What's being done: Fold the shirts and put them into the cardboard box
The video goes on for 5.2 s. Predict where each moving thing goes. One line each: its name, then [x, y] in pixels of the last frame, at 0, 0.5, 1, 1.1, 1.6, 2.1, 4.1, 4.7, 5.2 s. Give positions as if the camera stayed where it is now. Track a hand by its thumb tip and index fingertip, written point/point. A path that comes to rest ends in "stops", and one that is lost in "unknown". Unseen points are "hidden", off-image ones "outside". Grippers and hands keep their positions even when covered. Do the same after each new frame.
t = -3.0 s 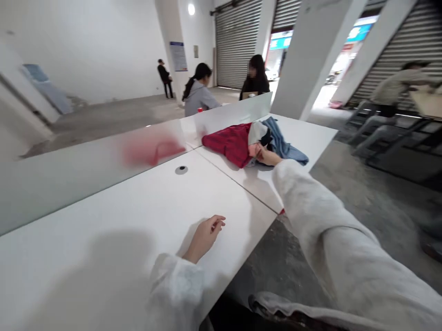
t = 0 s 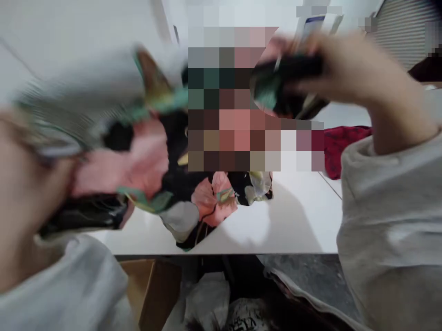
black floral shirt: hidden [216, 200] [210, 185] [222, 182] [232, 192] [222, 184] [214, 183] [223, 182] [239, 183]

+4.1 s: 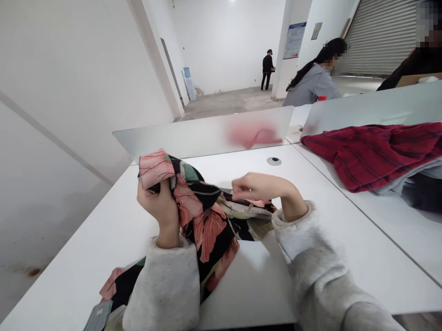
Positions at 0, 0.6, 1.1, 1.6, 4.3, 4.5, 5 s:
black floral shirt: [204, 225] [217, 221] [241, 219] [233, 241] hidden [216, 223] [221, 220]
left hand: [170, 169]/[165, 170] [191, 185]/[189, 184] [195, 151]/[195, 159] [200, 223]/[188, 227] unknown
right hand: [233, 198]/[238, 201] [242, 142]/[233, 148] [279, 141]/[276, 134] [265, 186]/[275, 190] unknown

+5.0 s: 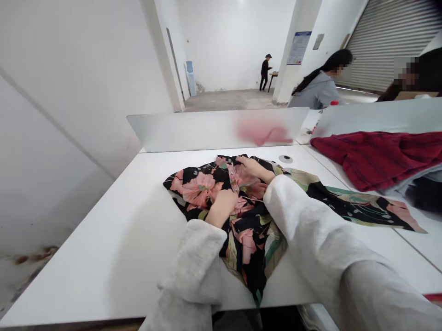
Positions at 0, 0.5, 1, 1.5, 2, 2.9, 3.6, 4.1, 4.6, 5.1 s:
black floral shirt: [238, 210] [235, 204] [233, 214] [235, 216] [242, 211] [241, 212] [235, 201] [235, 201] [248, 214] [249, 224]
left hand: [235, 202]/[237, 194] [243, 213]/[242, 219] [182, 195]/[175, 205] [197, 206]/[186, 215] [156, 208]/[147, 218] [115, 221]/[117, 211] [176, 187]/[175, 186] [201, 218]/[200, 211] [205, 251]/[195, 255] [173, 315]/[166, 309]
right hand: [242, 165]/[235, 160] [237, 163]/[230, 157] [235, 168]/[231, 163] [237, 184]/[226, 180] [244, 197]/[236, 192] [246, 198]/[237, 193] [237, 186]/[229, 178] [249, 180]/[241, 180] [266, 257]/[252, 241] [342, 262]/[329, 260]

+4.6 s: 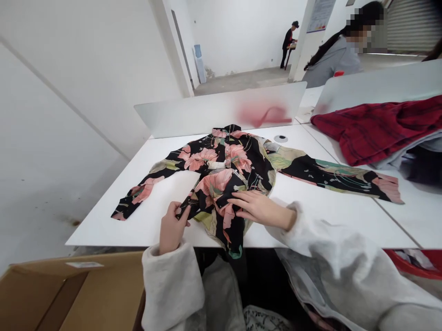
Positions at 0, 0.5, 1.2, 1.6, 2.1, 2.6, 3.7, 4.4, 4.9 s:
black floral shirt: [227, 182] [229, 191] [233, 190] [233, 189] [233, 189] [233, 190] [230, 193] [230, 191] [229, 195]
left hand: [189, 206]/[183, 210] [166, 246]/[164, 245] [193, 213]/[190, 207] [190, 217]/[190, 215] [175, 198]/[177, 202] [218, 297]/[233, 276] [185, 211]/[186, 216] [171, 209]/[172, 206] [140, 219]/[146, 222]
right hand: [238, 214]/[229, 203] [304, 221]/[295, 220] [244, 231]/[245, 233] [284, 241]/[273, 237] [265, 234]/[257, 231] [242, 252]/[236, 250] [268, 226]/[259, 222] [276, 225]/[264, 219] [246, 262]/[235, 257]

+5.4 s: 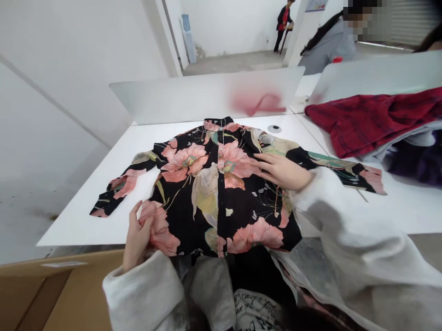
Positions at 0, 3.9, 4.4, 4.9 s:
right hand: [257, 175]/[248, 167] [229, 213]/[214, 206] stops

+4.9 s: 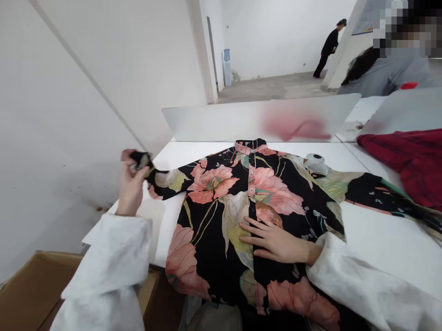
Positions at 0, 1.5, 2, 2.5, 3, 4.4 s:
black floral shirt: [251, 211] [251, 216] [253, 214] [253, 206] [251, 211] [252, 201]
left hand: [148, 167]/[144, 160] [200, 166]/[200, 166] [249, 161]/[249, 155] [250, 157]/[249, 149] [250, 158]/[251, 153] [252, 150]/[250, 142]
right hand: [256, 255]/[239, 240] [258, 229]/[249, 220] [273, 249]/[264, 219] [278, 253]/[268, 222] [268, 138]/[264, 137] [267, 146]/[260, 143]

